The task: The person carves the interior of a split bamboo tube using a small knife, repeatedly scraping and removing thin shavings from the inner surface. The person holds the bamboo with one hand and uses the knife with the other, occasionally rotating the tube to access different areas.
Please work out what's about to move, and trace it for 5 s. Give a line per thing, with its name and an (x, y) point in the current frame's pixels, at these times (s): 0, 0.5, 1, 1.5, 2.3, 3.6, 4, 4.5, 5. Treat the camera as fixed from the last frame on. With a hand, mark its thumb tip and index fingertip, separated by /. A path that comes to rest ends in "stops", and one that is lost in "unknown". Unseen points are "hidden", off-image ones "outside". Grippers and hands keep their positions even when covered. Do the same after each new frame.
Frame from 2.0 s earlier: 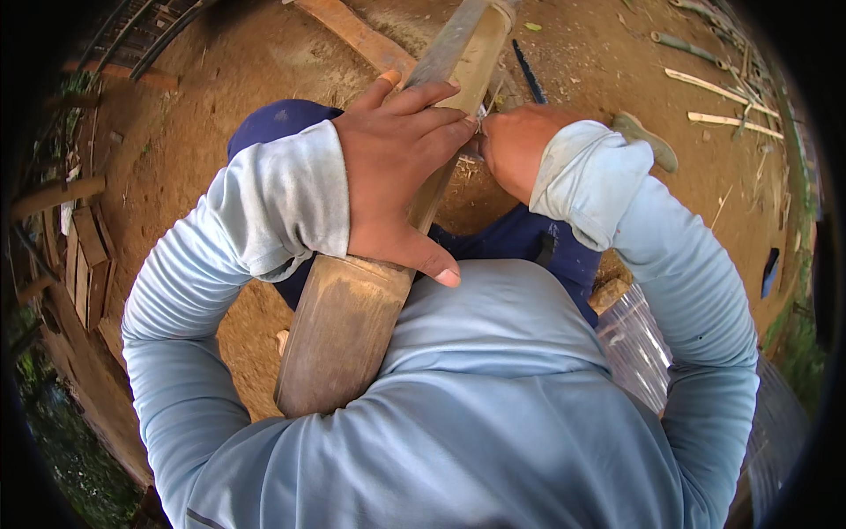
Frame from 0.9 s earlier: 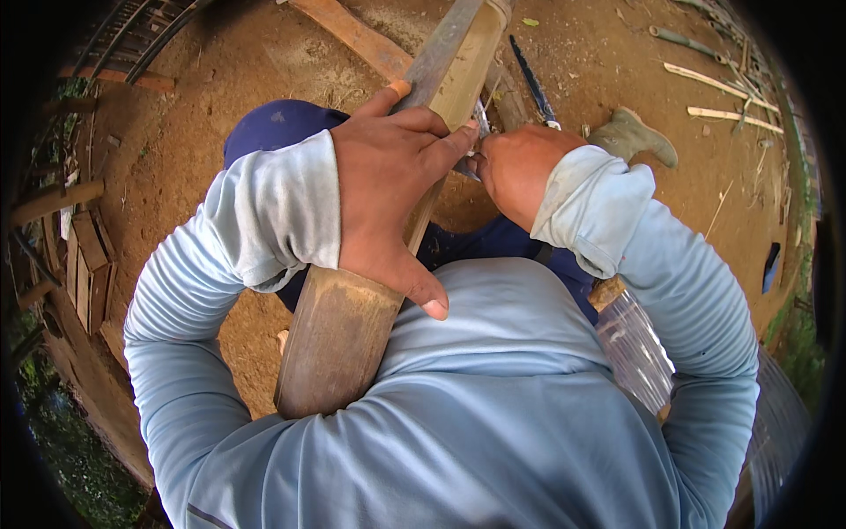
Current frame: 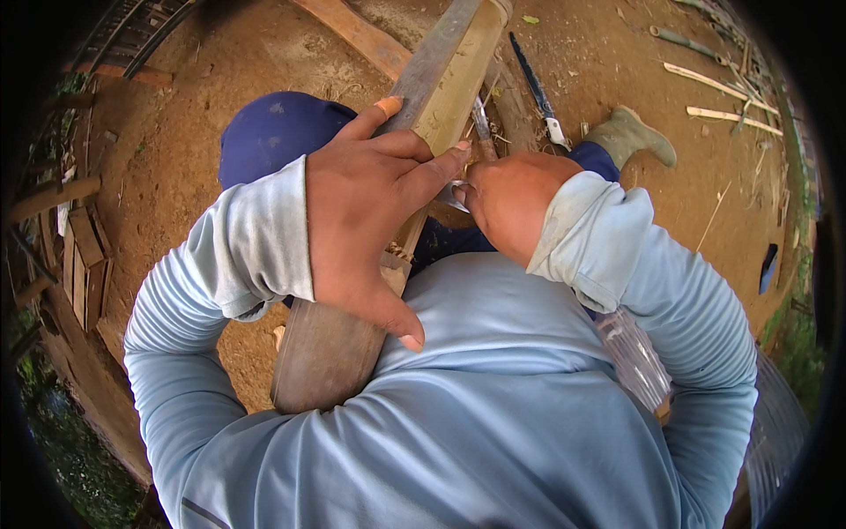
bamboo tube with cut opening: (428, 124) (420, 152) (419, 160) (413, 140) (414, 159) (413, 175) (422, 159) (431, 123) (421, 147)
small black-handled knife: (463, 194) (449, 232) (438, 253) (449, 242) (485, 114) (477, 147) (469, 169) (459, 205) (441, 256)
left hand: (399, 343)/(458, 148) (388, 362)/(455, 182) (392, 367)/(450, 200) (387, 359)/(446, 160) (407, 103)/(487, 53) (401, 121)/(487, 74) (393, 143)/(487, 82) (376, 178)/(475, 106) (374, 231)/(460, 147)
right hand: (472, 197)/(496, 208) (462, 233)/(484, 242) (454, 259)/(476, 263) (460, 249)/(484, 245) (492, 109)/(503, 126) (485, 141)/(500, 156) (480, 170)/(497, 184) (469, 206)/(486, 215) (450, 260)/(479, 261)

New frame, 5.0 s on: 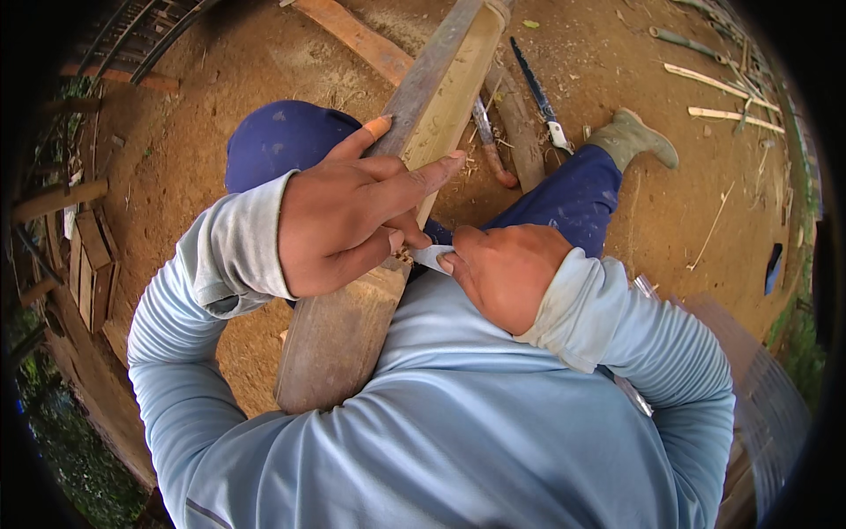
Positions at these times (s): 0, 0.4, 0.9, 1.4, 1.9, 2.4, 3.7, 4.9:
bamboo tube with cut opening: (419, 152) (417, 145) (424, 145) (416, 150) (413, 148) (402, 149) (376, 105) (279, 92)
small black-handled knife: (442, 258) (443, 246) (488, 93) (449, 153) (416, 247) (448, 154) (504, 86) (395, 122)
left hand: (375, 233)/(456, 152) (391, 318)/(434, 149) (378, 335)/(385, 257) (370, 331)/(373, 258) (370, 320)/(363, 229) (358, 312)/(344, 209) (260, 415)/(232, 278) (105, 340)/(122, 289)
right hand: (450, 262)/(479, 264) (458, 242)/(481, 248) (488, 91)/(504, 107) (459, 153)/(478, 167) (426, 251)/(449, 243) (424, 180)/(434, 167) (497, 84)/(495, 77) (403, 140)/(372, 96)

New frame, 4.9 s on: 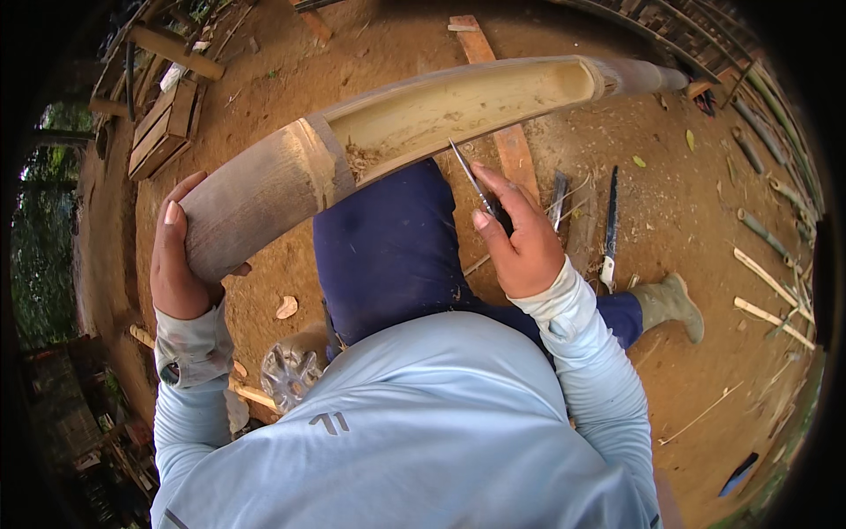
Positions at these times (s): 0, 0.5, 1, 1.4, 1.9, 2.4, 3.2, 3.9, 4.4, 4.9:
bamboo tube with cut opening: (416, 122) (411, 117) (413, 133) (411, 131) (415, 126) (413, 128) (403, 142) (404, 151) (400, 156) (413, 158)
small black-handled knife: (485, 198) (475, 196) (465, 198) (386, 185) (401, 178) (404, 172) (411, 272) (403, 271) (395, 265) (383, 245)
left hand: (171, 204)/(204, 177) (169, 192)/(213, 175) (169, 238)/(203, 191) (178, 253)/(199, 193) (170, 259)/(196, 197) (167, 262)/(191, 198) (168, 273)/(184, 199) (191, 316)/(182, 219) (185, 317)/(179, 223) (213, 340)/(187, 238)
right hand: (483, 215)/(480, 168) (473, 214)/(469, 166) (427, 236)/(430, 189) (369, 224)/(369, 172) (377, 219)/(367, 176) (384, 202)/(380, 160) (430, 313)/(411, 252) (421, 278)/(399, 265) (412, 278)/(396, 263) (397, 260)/(388, 247)

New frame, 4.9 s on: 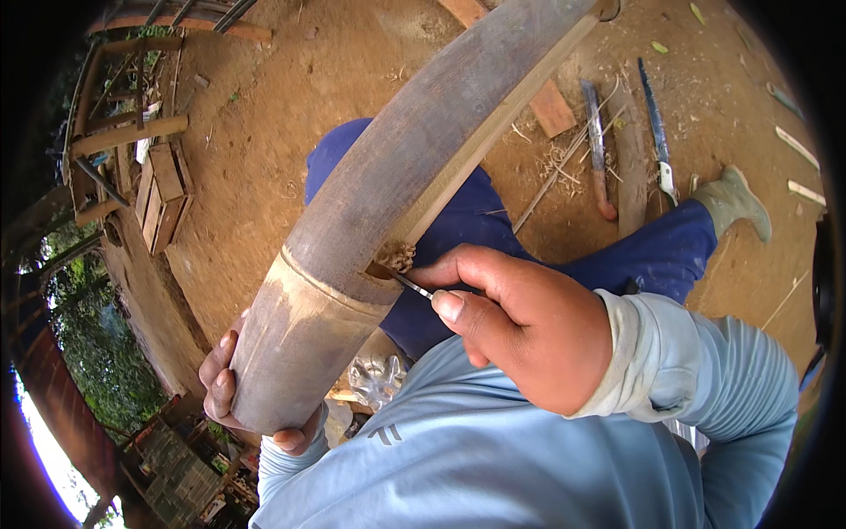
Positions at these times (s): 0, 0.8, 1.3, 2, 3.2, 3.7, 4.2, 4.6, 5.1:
bamboo tube with cut opening: (416, 152) (398, 135) (402, 134) (394, 136) (396, 141) (394, 137) (392, 129) (386, 129) (378, 115)
small black-handled knife: (423, 291) (398, 252) (402, 257) (552, 157) (409, 284) (487, 209) (431, 229) (486, 210) (442, 332)
left hand: (291, 459)/(213, 378) (250, 436)/(204, 344) (258, 436)/(209, 346) (253, 435)/(204, 343) (257, 439)/(206, 349) (251, 430)/(206, 342) (239, 423)/(199, 338) (220, 413)/(196, 326) (194, 394)/(196, 309)
right hand: (446, 312)/(429, 285) (404, 280)/(399, 251) (404, 274)/(409, 258) (507, 187)/(506, 180) (427, 302)/(432, 296) (443, 274)/(459, 221) (400, 258)/(409, 252) (466, 246)/(463, 198) (454, 345)/(434, 320)

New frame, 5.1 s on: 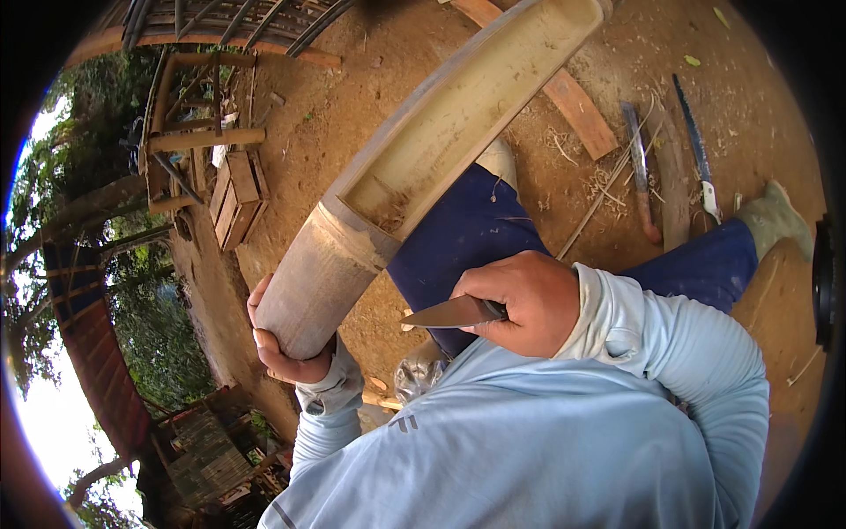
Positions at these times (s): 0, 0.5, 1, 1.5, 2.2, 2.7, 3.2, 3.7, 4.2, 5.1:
bamboo tube with cut opening: (423, 136) (423, 133) (427, 136) (433, 141) (450, 129) (455, 121) (464, 125) (463, 142) (459, 150) (463, 153)
small black-handled knife: (463, 312) (445, 252) (420, 286) (457, 266) (547, 154) (600, 83) (632, 114) (500, 230) (529, 164) (566, 121)
left hand: (249, 334)/(266, 275) (253, 328)/(271, 273) (262, 334)/(271, 277) (269, 341)/(275, 281) (264, 336)/(272, 278) (262, 333)/(273, 276) (287, 364)/(277, 291) (318, 393)/(277, 311) (318, 405)/(274, 319) (327, 404)/(278, 326)
right hand: (472, 324)/(457, 301) (449, 281)/(419, 206) (437, 308)/(408, 219) (495, 268)/(426, 214) (575, 166)/(521, 98) (618, 99)/(582, 34) (636, 121)/(632, 112) (514, 251)/(503, 214) (540, 186)/(533, 161) (569, 162)/(565, 146)

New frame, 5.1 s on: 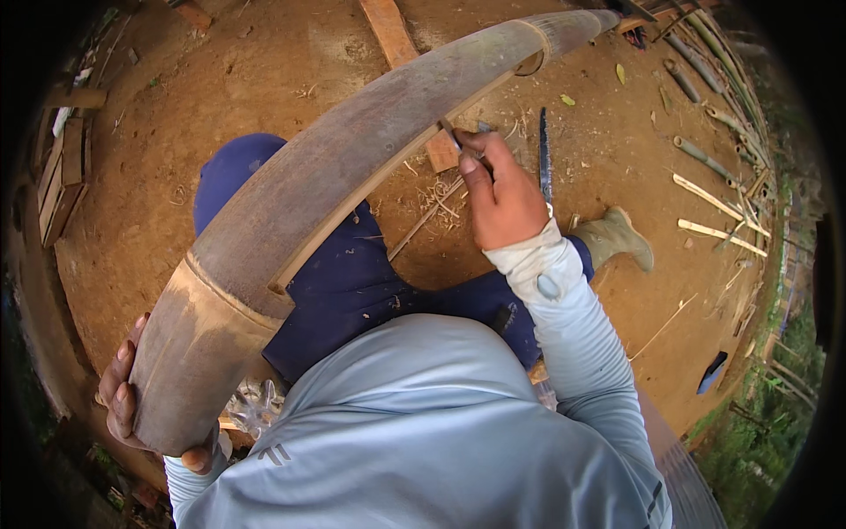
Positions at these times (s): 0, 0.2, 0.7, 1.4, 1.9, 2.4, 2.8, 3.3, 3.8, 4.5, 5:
bamboo tube with cut opening: (336, 156) (336, 160) (336, 159) (337, 157) (337, 156) (342, 158) (344, 156) (345, 154) (352, 148) (353, 148) (359, 145)
small black-handled knife: (457, 142) (461, 146) (476, 129) (464, 136) (466, 132) (460, 139) (460, 140) (456, 131) (459, 138) (450, 144) (459, 139)
left hand: (202, 481)/(114, 387) (197, 480)/(112, 388) (195, 479)/(110, 388) (194, 480)/(110, 389) (192, 477)/(112, 390) (194, 480)/(111, 391) (198, 482)/(109, 392) (192, 471)/(112, 385) stops
right hand: (449, 184)/(446, 165) (465, 169)/(464, 153) (475, 146)/(475, 131) (472, 152)/(470, 138) (478, 144)/(476, 129) (469, 153)/(468, 140) (470, 159)/(469, 145) (466, 153)/(465, 142) (465, 163)/(460, 153) (465, 148)/(459, 134) (471, 145)/(468, 135)

